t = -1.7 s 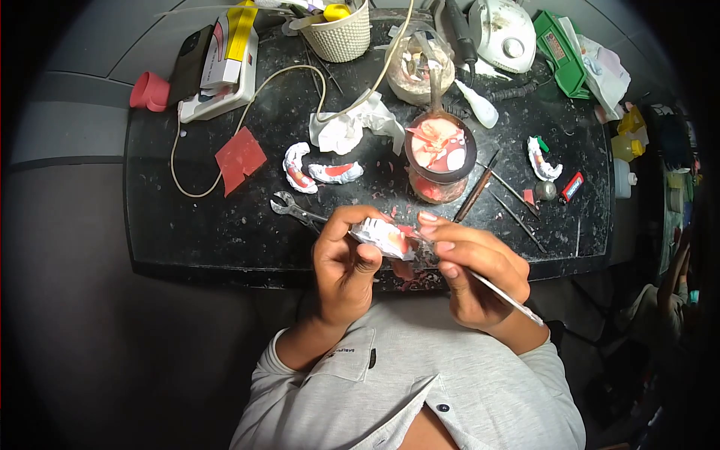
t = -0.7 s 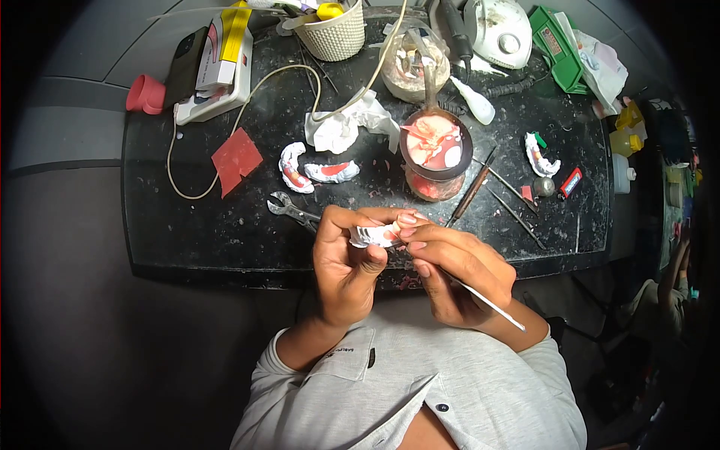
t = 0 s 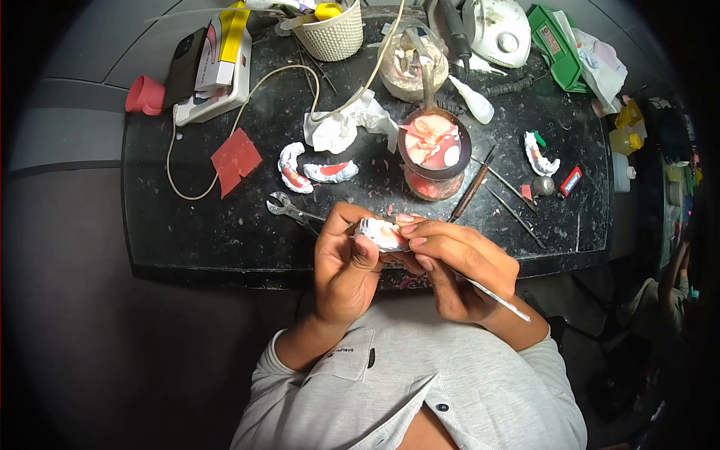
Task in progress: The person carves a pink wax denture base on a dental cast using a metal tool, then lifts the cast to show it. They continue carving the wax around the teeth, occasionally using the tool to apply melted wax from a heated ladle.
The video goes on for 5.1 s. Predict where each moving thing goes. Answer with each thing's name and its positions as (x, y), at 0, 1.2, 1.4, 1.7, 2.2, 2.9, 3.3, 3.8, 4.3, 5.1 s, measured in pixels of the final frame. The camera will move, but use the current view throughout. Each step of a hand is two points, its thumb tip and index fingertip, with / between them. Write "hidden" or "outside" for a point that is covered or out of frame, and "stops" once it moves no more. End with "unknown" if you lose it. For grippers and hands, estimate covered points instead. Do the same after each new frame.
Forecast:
white dental cast with pink wax and teeth: (382, 235) (391, 246) (389, 250) (379, 248) (379, 251) (370, 261) (376, 260) (377, 283) (371, 283) (392, 243)
metal wax carving tool: (470, 281) (475, 262) (469, 278) (466, 282) (457, 279) (446, 304) (456, 289) (454, 297) (446, 298) (480, 273)
left hand: (359, 240)/(374, 222) (355, 225)/(386, 226) (354, 221)/(388, 224) (348, 203)/(388, 213) (323, 207)/(414, 236) (297, 226)/(388, 262) (303, 202)/(398, 261) (356, 225)/(396, 280) (341, 209)/(403, 288) (350, 224)/(414, 231)
right hand: (416, 252)/(416, 235) (422, 242)/(420, 217) (424, 247)/(417, 226) (414, 252)/(409, 233) (412, 252)/(407, 234) (399, 289)/(398, 276) (410, 279)/(409, 265) (409, 288)/(405, 276) (402, 290)/(399, 275) (439, 258)/(436, 242)

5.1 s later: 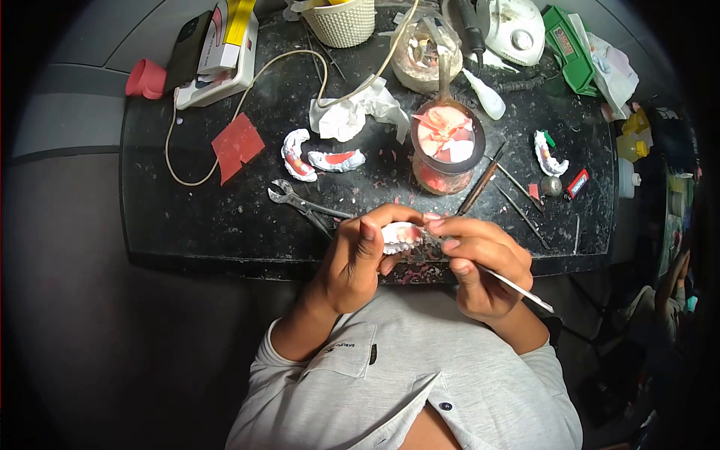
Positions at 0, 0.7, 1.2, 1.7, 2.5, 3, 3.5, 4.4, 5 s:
white dental cast with pink wax and teeth: (401, 237) (390, 237) (380, 237) (379, 236) (374, 238) (373, 238) (376, 235) (383, 236) (395, 231)
metal wax carving tool: (491, 272) (489, 273) (447, 314) (437, 312) (443, 302) (439, 301) (451, 285) (472, 272) (467, 286)
left hand: (360, 216)/(422, 226) (431, 276)/(397, 204) (398, 226)/(389, 207) (397, 228)/(381, 207) (393, 228)/(390, 216) (391, 228)/(389, 217) (389, 223)/(384, 211) (423, 251)/(396, 195) (412, 232)/(407, 203)
right hand: (449, 255)/(447, 238) (445, 251)/(444, 236) (399, 271)/(404, 253) (389, 269)/(392, 254) (397, 265)/(400, 247) (397, 262)/(401, 244) (405, 250)/(408, 236) (427, 260)/(427, 240) (419, 259)/(426, 237)

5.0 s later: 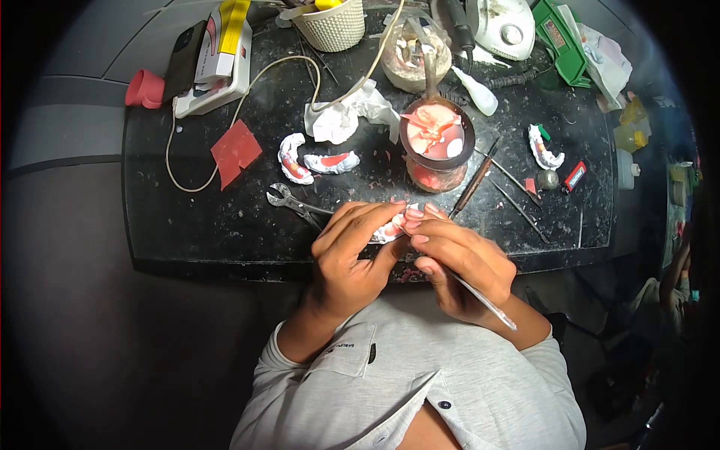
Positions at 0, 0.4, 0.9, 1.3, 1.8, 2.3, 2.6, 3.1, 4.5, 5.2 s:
white dental cast with pink wax and teeth: (389, 229) (388, 229) (385, 233) (384, 234) (383, 233) (379, 231) (387, 229) (385, 227) (391, 233) (374, 209)
metal wax carving tool: (460, 281) (459, 287) (457, 288) (460, 285) (456, 283) (452, 276) (462, 264) (453, 278) (472, 253) (475, 267)
left hand: (406, 230)/(399, 201) (406, 233)/(397, 202) (404, 239)/(398, 213) (409, 239)/(398, 214) (406, 239)/(398, 217) (405, 236)/(396, 218) (409, 234)/(396, 215) (401, 226)/(396, 203) (401, 243)/(398, 218) (384, 217)/(378, 180)
right hand: (413, 256)/(418, 234) (409, 259)/(412, 238) (406, 263)/(408, 241) (407, 260)/(409, 238) (407, 258)/(408, 238) (408, 246)/(408, 231) (417, 235)/(420, 220) (405, 248)/(410, 232) (431, 229)/(425, 203) (442, 265)/(418, 222)

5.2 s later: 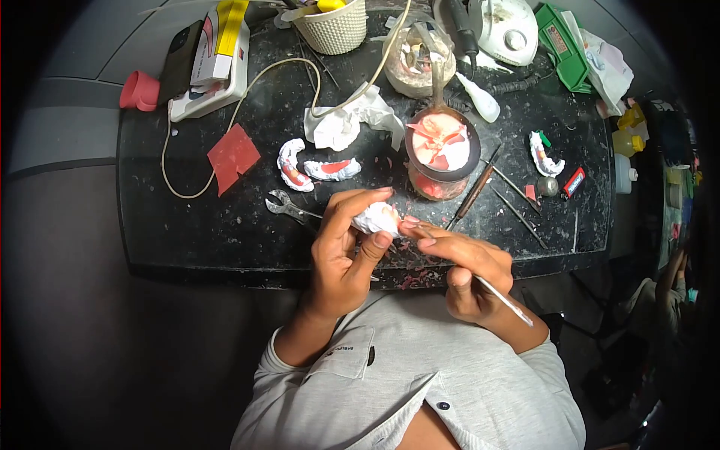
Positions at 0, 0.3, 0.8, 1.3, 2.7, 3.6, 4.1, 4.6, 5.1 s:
white dental cast with pink wax and teeth: (378, 219) (369, 241) (367, 254) (373, 264) (373, 267) (370, 269) (367, 269) stops
metal wax carving tool: (479, 279) (470, 289) (482, 288) (457, 297) stops
left hand: (388, 228)/(382, 190) (329, 233)/(388, 210) (338, 223)/(389, 240) (350, 227)/(399, 253) (353, 234)/(399, 253) (340, 233)/(395, 256) (335, 227)/(388, 262) (332, 222)/(383, 263) (331, 218)/(384, 267)
right hand: (447, 278)/(423, 234) (455, 298)/(410, 257) (445, 293)/(432, 262) (398, 298)/(401, 275) (402, 292)/(404, 278) stops

